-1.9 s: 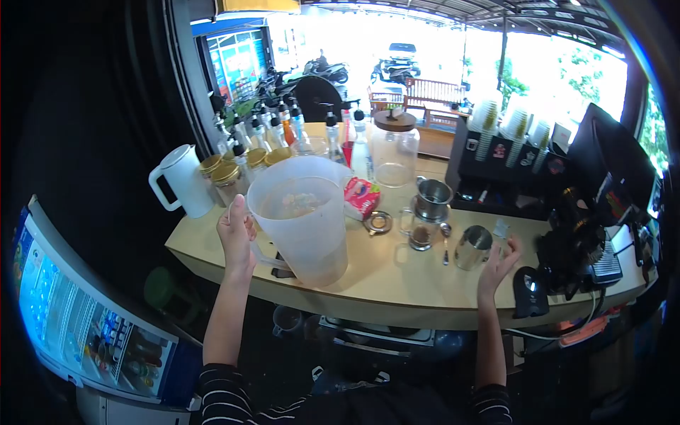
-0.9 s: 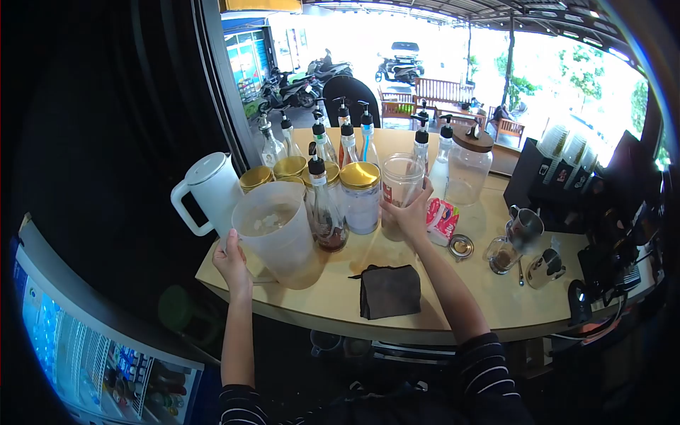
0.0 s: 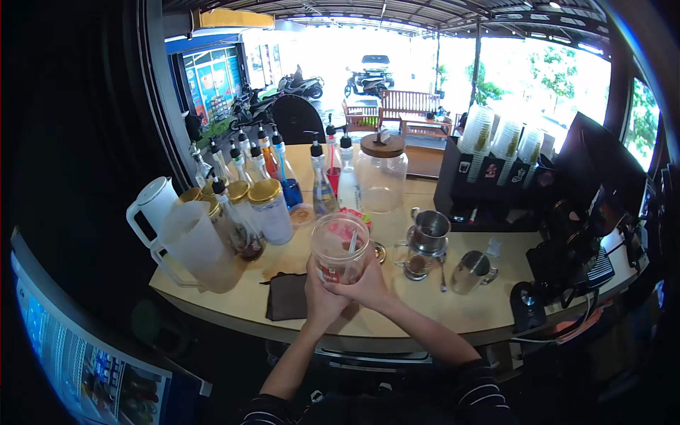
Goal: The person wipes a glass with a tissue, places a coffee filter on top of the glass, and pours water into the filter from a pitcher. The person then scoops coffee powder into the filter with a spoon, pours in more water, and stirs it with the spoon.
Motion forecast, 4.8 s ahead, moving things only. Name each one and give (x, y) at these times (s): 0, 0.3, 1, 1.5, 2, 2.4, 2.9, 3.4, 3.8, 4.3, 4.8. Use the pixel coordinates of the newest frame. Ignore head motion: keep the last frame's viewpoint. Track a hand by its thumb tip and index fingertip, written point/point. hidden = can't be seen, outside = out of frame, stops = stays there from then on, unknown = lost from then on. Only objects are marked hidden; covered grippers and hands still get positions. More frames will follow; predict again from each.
clear plastic coffee powder jar: (341, 255) (354, 266) (369, 283) (367, 285) (370, 284) (371, 284) (373, 283) (372, 265) (365, 248) (364, 243) (363, 242)
white plastic spoon: (352, 244) (364, 270) hidden hidden (373, 291) (386, 292) (387, 292) (404, 267) (437, 216) (459, 215) (454, 208)
left hand: (360, 287)/(320, 251) (375, 277)/(334, 252) (386, 293)/(350, 266) (379, 289)/(346, 267) (386, 291)/(350, 266) (384, 290)/(346, 266) (386, 291)/(349, 267) (386, 284)/(345, 254) (383, 271)/(348, 240) stops
right hand: (327, 286)/(351, 233) (403, 277)/(414, 237) (361, 292)/(351, 280) (377, 294)/(369, 286) (396, 296)/(392, 293) (415, 286)/(403, 286) (416, 287)/(405, 285) (428, 261)/(421, 257) (462, 216)/(457, 212) (480, 219)/(475, 216) (473, 214)/(469, 210)

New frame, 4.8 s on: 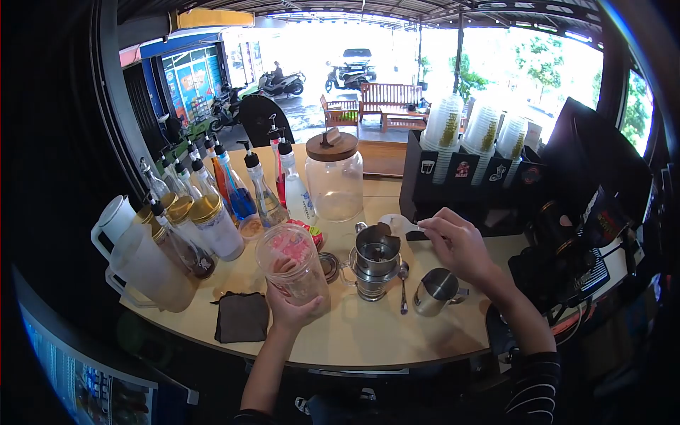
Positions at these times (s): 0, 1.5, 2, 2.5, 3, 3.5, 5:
clear plastic coffee powder jar: (293, 268) (295, 268) (297, 285) (269, 265) (269, 254) stops
white plastic spoon: (404, 225) (390, 248) hidden hidden hidden hidden hidden
small steel pitcher: (436, 292) (436, 292) (436, 292) (436, 292) (438, 294) (438, 293) (424, 219)
left hand: (322, 296)/(280, 258) (322, 297)/(281, 260) (322, 317)/(286, 282) (295, 288)/(256, 257) (340, 289)/(300, 267) (374, 273)/(351, 217) (375, 276)/(361, 239)
right hand: (429, 232)/(424, 227) (428, 269)/(413, 256) (332, 272)/(318, 268) (396, 272)/(384, 262) (465, 283)/(461, 280) (459, 288)/(456, 295) (441, 205)/(453, 211)

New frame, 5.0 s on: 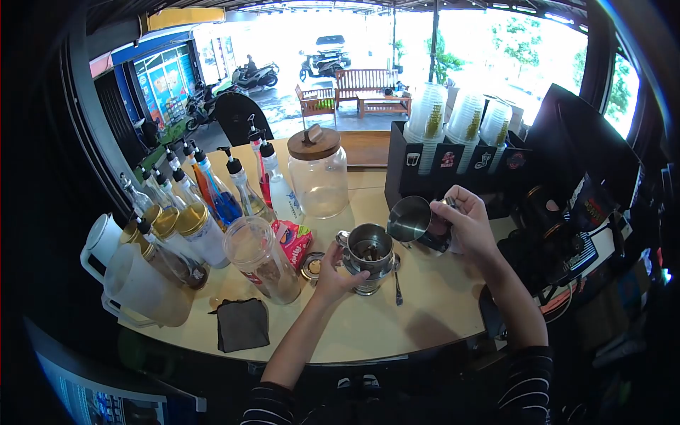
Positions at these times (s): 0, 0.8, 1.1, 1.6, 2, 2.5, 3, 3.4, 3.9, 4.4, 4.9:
small steel pitcher: (419, 223) (408, 223) (408, 224) (415, 221) (429, 230) (434, 248) (439, 234) stops
metal spoon: (397, 280) (397, 280) (397, 280) (397, 280) (397, 280) (397, 280) (397, 280) (403, 268) (388, 228) (383, 233) (378, 237)
right hand: (432, 203)/(444, 207) (420, 204)/(432, 203) (421, 204)/(434, 204) (426, 198)/(441, 202) (448, 207)/(457, 214) (452, 234)/(458, 240) (410, 276)/(407, 270) (403, 290)/(402, 286) (405, 225)/(405, 221) (385, 234)/(383, 231) (383, 242)/(380, 236)

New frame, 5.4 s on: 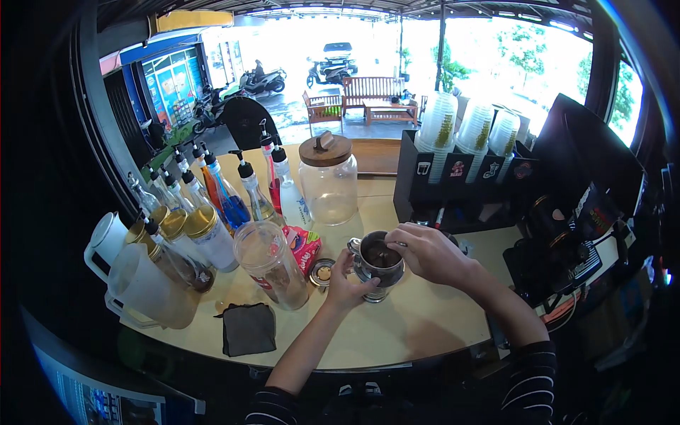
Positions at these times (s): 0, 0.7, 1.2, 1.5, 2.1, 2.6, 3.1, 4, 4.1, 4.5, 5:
left hand: (381, 281)/(366, 250) (379, 280)/(365, 249) (381, 280)/(365, 249) (382, 280)/(365, 248) (382, 281)/(366, 250) (380, 281)/(365, 250) (379, 279)/(364, 247) (400, 272)/(356, 245) (398, 272)/(357, 242) (384, 289)/(373, 237) (401, 275)/(362, 243)
right hand: (397, 252)/(393, 246) (396, 254)/(392, 247) (404, 265)/(397, 257) (410, 262)/(401, 255) (399, 263)/(395, 257) (402, 255)/(398, 250) (402, 251)/(397, 248) (404, 253)/(400, 247) (404, 252)/(400, 247) (403, 250)/(399, 248) (405, 257)/(402, 252)

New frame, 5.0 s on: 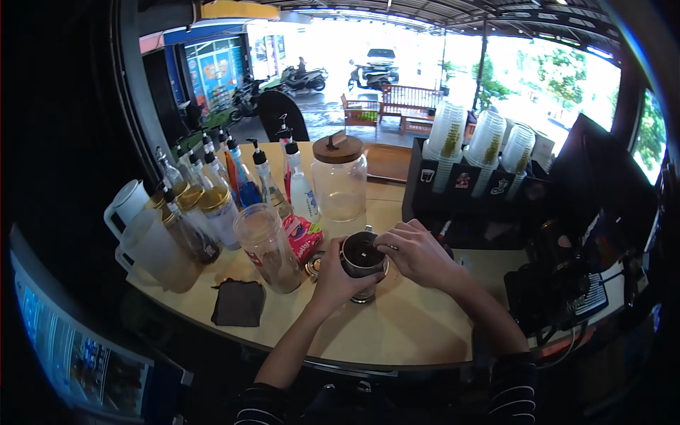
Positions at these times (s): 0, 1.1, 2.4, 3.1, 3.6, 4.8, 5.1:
left hand: (381, 274)/(350, 237) (367, 284)/(359, 240) (368, 285)/(359, 239) (369, 285)/(359, 240) (379, 288)/(361, 240) (378, 274)/(357, 234) (379, 274)/(359, 228)

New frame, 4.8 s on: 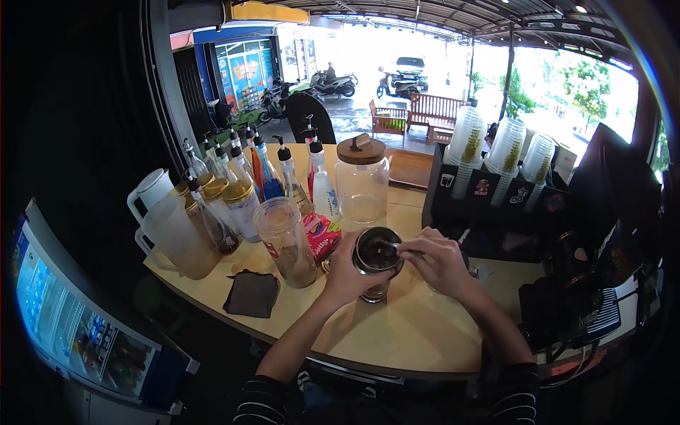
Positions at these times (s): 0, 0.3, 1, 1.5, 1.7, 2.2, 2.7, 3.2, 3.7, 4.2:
metal spoon: (395, 248) (395, 245) (393, 245) (389, 245) (392, 246) (392, 250) (394, 256) (394, 256) (406, 260) (399, 263)
right hand: (403, 259)/(401, 250) (405, 255)/(404, 248) (412, 245)/(406, 244) (410, 242)/(404, 242) (410, 243)/(404, 244) (410, 243)/(402, 246) (410, 245)/(403, 250) (404, 252)/(399, 251) (404, 265)/(401, 262) (399, 267)/(395, 264)

